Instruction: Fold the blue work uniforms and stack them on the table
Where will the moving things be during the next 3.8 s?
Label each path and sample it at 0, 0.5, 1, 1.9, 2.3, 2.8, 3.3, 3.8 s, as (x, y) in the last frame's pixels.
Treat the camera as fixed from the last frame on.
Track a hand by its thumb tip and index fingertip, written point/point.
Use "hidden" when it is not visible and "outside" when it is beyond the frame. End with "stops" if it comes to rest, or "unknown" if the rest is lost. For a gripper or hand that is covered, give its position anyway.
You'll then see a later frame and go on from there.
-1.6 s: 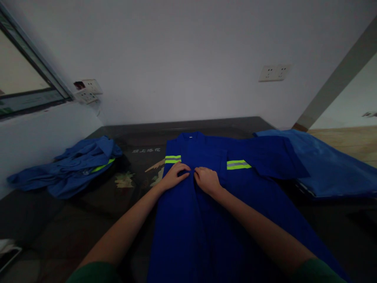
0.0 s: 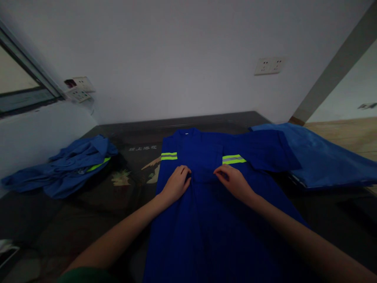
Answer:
left hand: (189, 178)/(192, 174) (190, 186)/(194, 172) (198, 181)/(197, 183) (196, 177)/(199, 172) (191, 173)/(194, 172) (192, 172)/(192, 170) (184, 171)/(186, 172) (185, 178)/(188, 167)
right hand: (217, 174)/(213, 175) (219, 185)/(212, 177) (216, 180)/(213, 179) (215, 185)/(210, 178) (198, 185)/(193, 179) (198, 190)/(194, 183) (187, 172)/(190, 171) (188, 171)/(192, 174)

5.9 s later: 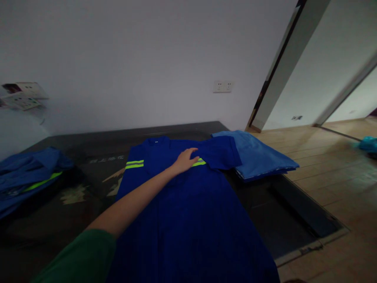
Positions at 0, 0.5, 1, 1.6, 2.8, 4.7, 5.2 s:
royal blue work uniform with reflective stripes: (175, 197) (176, 196) (167, 205) (156, 204) (152, 213) (159, 207) (159, 202)
left hand: (198, 159)/(198, 151) (233, 164)/(234, 151) (192, 131)/(195, 131) (139, 169)/(137, 161) (155, 223)/(171, 218) outside unknown

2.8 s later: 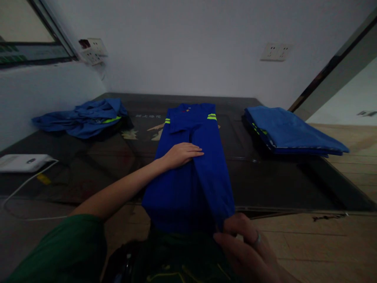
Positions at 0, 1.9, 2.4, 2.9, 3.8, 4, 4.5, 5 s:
royal blue work uniform with reflective stripes: (190, 153) (190, 155) (190, 153) (189, 151) (189, 144) (189, 147) stops
left hand: (192, 159)/(204, 158) (187, 229)/(200, 233) unknown
right hand: (221, 242)/(208, 235) (220, 224)/(212, 215) unknown

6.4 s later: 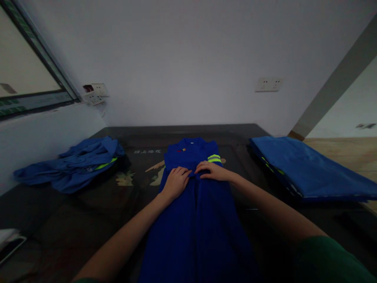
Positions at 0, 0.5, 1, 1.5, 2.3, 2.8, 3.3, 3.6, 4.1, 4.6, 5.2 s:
left hand: (188, 177)/(192, 172) (192, 176)/(196, 171) (193, 175)/(192, 176) (190, 187)/(191, 183) (195, 193)/(200, 182) (195, 195)/(203, 186) (254, 254)/(261, 234) (257, 276)/(275, 264) (197, 186)/(203, 174) (200, 173)/(200, 176) (197, 180)/(202, 172)
right hand: (199, 178)/(195, 174) (196, 176)/(195, 172) (197, 176)/(195, 173) (194, 177)/(194, 177) (198, 169)/(197, 164) (211, 158)/(211, 152) (208, 161)/(210, 154) (207, 154)/(211, 148) (213, 144)/(213, 143) (211, 142)/(211, 143) (209, 142)/(208, 141)

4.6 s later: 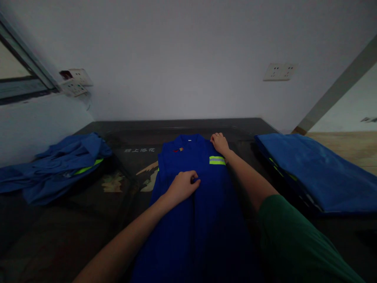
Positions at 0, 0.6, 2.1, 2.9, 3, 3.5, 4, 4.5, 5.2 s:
royal blue work uniform with reflective stripes: (193, 197) (190, 194) (194, 202) (192, 205) (191, 205) (191, 200) (191, 200) (192, 194) (192, 194)
left hand: (200, 180)/(199, 183) (196, 187)/(201, 177) (247, 247)/(256, 229) (194, 183)/(194, 169) (177, 169)/(179, 159) (168, 159)/(164, 149) (173, 154)/(175, 148) (172, 145)/(171, 146) unknown
right hand: (211, 140)/(211, 140) (209, 140)/(208, 139) (208, 153)/(211, 147) (195, 175)/(193, 164) (190, 183)/(187, 171) (183, 199)/(180, 181) (179, 197)/(176, 182) (202, 149)/(202, 144) (211, 150)/(209, 145)

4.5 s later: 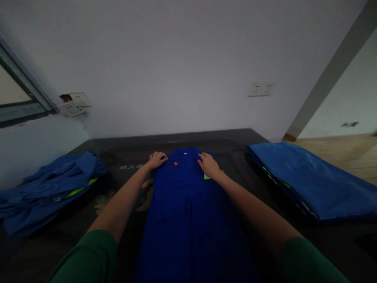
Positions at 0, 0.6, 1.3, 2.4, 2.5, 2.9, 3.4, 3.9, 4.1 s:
royal blue work uniform with reflective stripes: (190, 210) (190, 210) (190, 213) (188, 224) (190, 229) (193, 282) stops
right hand: (198, 161)/(198, 156) (206, 162)/(205, 157) (182, 186)/(181, 176) (179, 187)/(177, 177) (185, 186)/(181, 178) (228, 277)/(210, 257) outside outside outside

